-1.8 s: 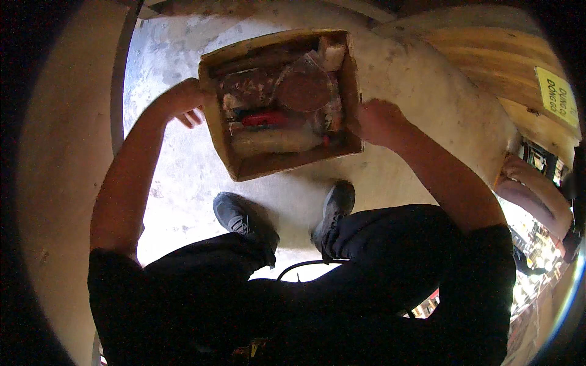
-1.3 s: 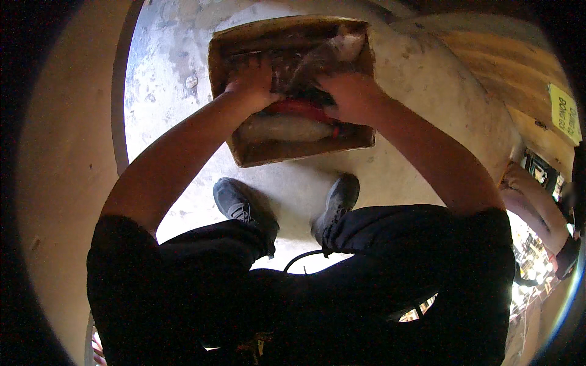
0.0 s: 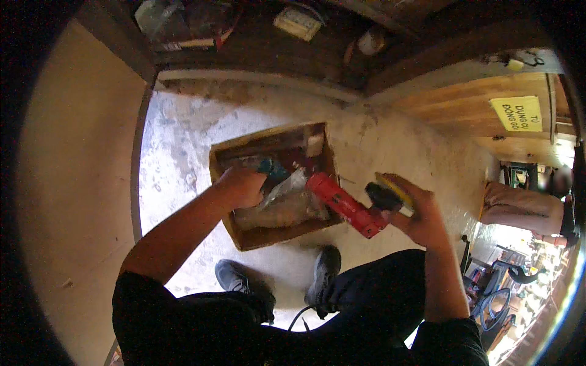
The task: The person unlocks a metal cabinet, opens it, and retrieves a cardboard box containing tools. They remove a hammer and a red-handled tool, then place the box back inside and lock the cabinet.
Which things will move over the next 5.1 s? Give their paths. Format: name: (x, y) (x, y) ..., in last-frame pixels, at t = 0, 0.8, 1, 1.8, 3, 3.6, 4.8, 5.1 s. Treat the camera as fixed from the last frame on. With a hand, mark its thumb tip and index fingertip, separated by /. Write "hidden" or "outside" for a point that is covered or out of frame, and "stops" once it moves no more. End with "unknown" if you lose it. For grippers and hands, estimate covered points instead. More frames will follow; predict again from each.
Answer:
red air sander with yellow pad: (357, 207) (339, 201) (334, 202) (342, 220) (374, 234) (366, 240) (357, 236) (360, 237)
white-headed mallet: (288, 151) (292, 153) (287, 152) (219, 104) (213, 133) stops
clear plastic bag: (286, 190) (286, 193) (286, 193) (286, 193) (286, 193) (286, 193) (310, 185) (307, 190)
left hand: (256, 188)/(261, 176) (274, 160)/(278, 152) (275, 162)/(279, 153) (220, 115)/(210, 116) (271, 161)/(281, 144) (289, 155)/(293, 134) (276, 171)/(279, 162) (245, 163)/(251, 143)
right hand: (385, 216)/(388, 175) (361, 205)/(358, 169) (358, 205)/(354, 170) (371, 219)/(360, 184) (403, 235)/(393, 201) (400, 240)/(389, 203) (396, 236)/(384, 198) (395, 235)/(383, 198)

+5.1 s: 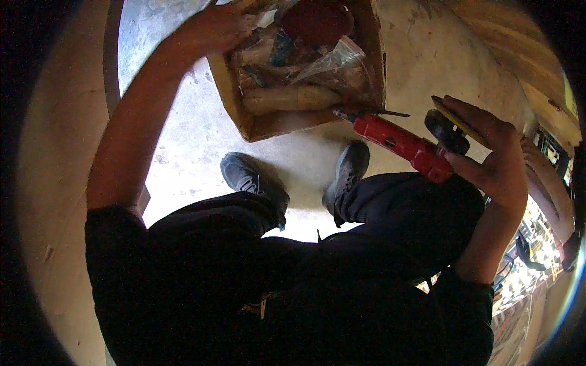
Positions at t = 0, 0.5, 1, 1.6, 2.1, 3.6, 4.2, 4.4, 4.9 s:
red air sander with yellow pad: (409, 145) (402, 138) (383, 132) (286, 72) hidden hidden hidden hidden hidden
clear plastic bag: (337, 64) (332, 63) (338, 79) (338, 79) (338, 79) (338, 79) hidden hidden hidden
left hand: (248, 35)/(256, 11) (312, 88)/(315, 69) (277, 8)/outside outside/(257, 8) (236, 74)/(228, 81) unknown
right hand: (455, 157)/(448, 100) (448, 150)/(444, 98) (426, 140)/(421, 85) (319, 66)/(311, 36) (361, 67)/(367, 58) outside unknown

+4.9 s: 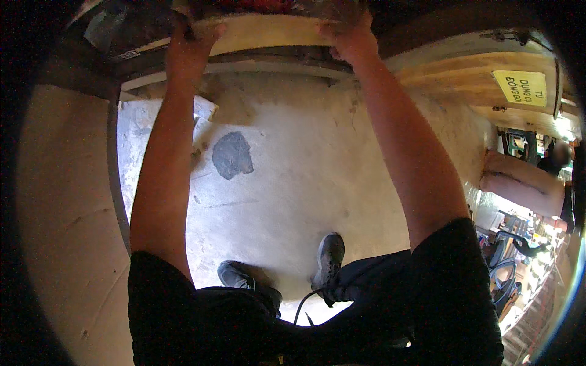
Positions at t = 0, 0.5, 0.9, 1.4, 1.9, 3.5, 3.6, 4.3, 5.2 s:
cardboard box: (270, 20) (264, 11) (263, 10) outside (291, 2) outside outside outside outside
white-headed mallet: (201, 119) (201, 119) (201, 119) (201, 119) hidden (214, 146) (217, 151) (291, 3) outside
left hand: (231, 29)/(197, 16) (206, 0)/outside (212, 1)/outside (202, 19)/(197, 12) (236, 34)/(230, 26) (223, 170)/(221, 171) (228, 168)/(226, 167) (210, 41)/(201, 19) (262, 17)/outside
right hand: (324, 32)/(357, 19) (300, 46)/(346, 47) (325, 34)/(357, 28) (335, 7)/(341, 19) (372, 7)/(376, 7) (280, 17)/(313, 3) (273, 22)/(302, 8) (281, 40)/(291, 20) outside

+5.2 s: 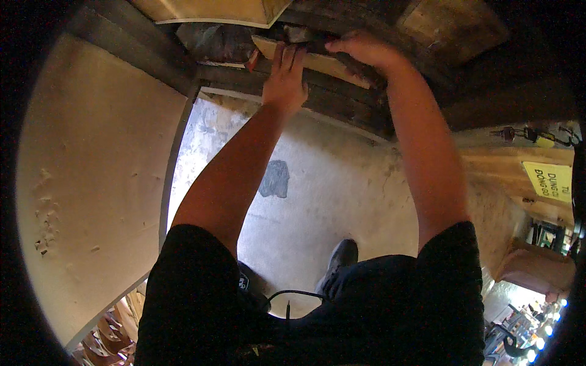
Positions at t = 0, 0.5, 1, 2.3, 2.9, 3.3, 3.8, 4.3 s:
cardboard box: (316, 60) (291, 67) (297, 72) hidden hidden hidden hidden hidden
white-headed mallet: (325, 46) (306, 54) hidden hidden hidden hidden hidden hidden
cabinet door with yellow sign: (96, 174) (96, 174) (96, 174) (160, 193) outside outside outside outside
brass padlock: (545, 141) (545, 141) (545, 141) (515, 148) (527, 205) (542, 139) (515, 147) (534, 137)
bunch of keys: (506, 134) (506, 134) (506, 134) (506, 147) (519, 207) (520, 120) (548, 150) (567, 177)
right hand: (322, 53)/(330, 60) (351, 70)/(358, 67) (326, 221)/(330, 220) (511, 136)/(504, 146) (533, 184)/(517, 183) (532, 121)/(514, 121) (517, 141)/(507, 154) (568, 154)/(565, 137)

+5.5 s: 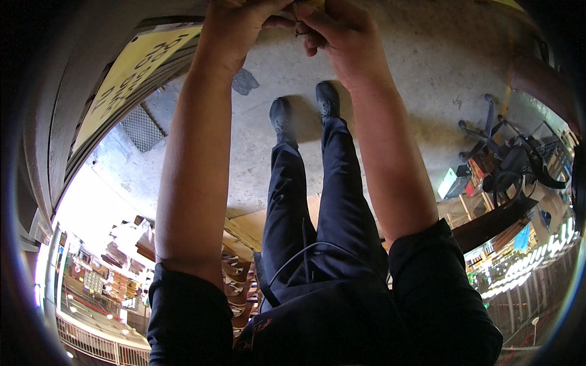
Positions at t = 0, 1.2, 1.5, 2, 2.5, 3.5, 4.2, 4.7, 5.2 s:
brass padlock: (309, 5) outside (307, 2) (299, 3) (303, 5) (304, 14) (302, 5) (300, 6) outside
bunch of keys: (302, 31) (304, 38) (297, 40) (283, 42) (305, 41) (290, 48) (303, 47) (289, 30) (301, 25)
left hand: outside/(297, 2) (282, 6)/(292, 2) outside/(296, 3) outside outside/(291, 5) outside/(296, 1) (283, 2)/outside outside/(287, 2) outside
right hand: (304, 2)/(303, 18) outside/(300, 16) outside/(292, 19) (302, 4)/(284, 10) (304, 6)/(289, 20) (316, 23)/(293, 35) (308, 18)/(297, 28) (300, 16)/(293, 24) (305, 2)/(292, 5)

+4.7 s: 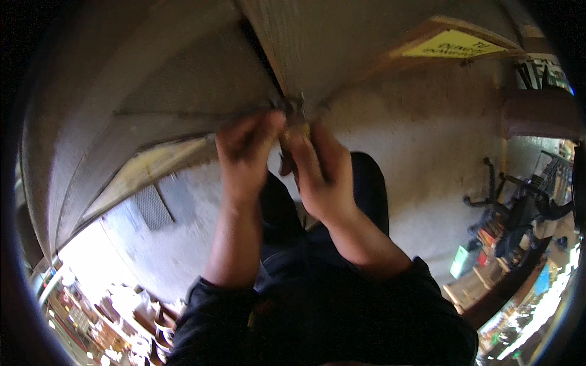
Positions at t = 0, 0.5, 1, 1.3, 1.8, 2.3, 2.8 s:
brass padlock: (296, 131) (291, 117) (287, 117) (289, 106) hidden hidden hidden
bunch of keys: (286, 160) (298, 151) (289, 153) (291, 179) (288, 224) (414, 311) (439, 326)
left hand: (278, 125)/(283, 126) (271, 106)/(281, 107) (291, 119)/(287, 113) (292, 126)/(284, 119) (288, 99)/(270, 109) (411, 266)/(403, 267) (494, 310)/(483, 308)
right hand: (295, 144)/(290, 152) (299, 127)/(289, 128) (294, 136)/(290, 145) (283, 169)/(286, 175) (278, 219)/(275, 227) (420, 308)/(416, 307) (442, 323)/(441, 322)

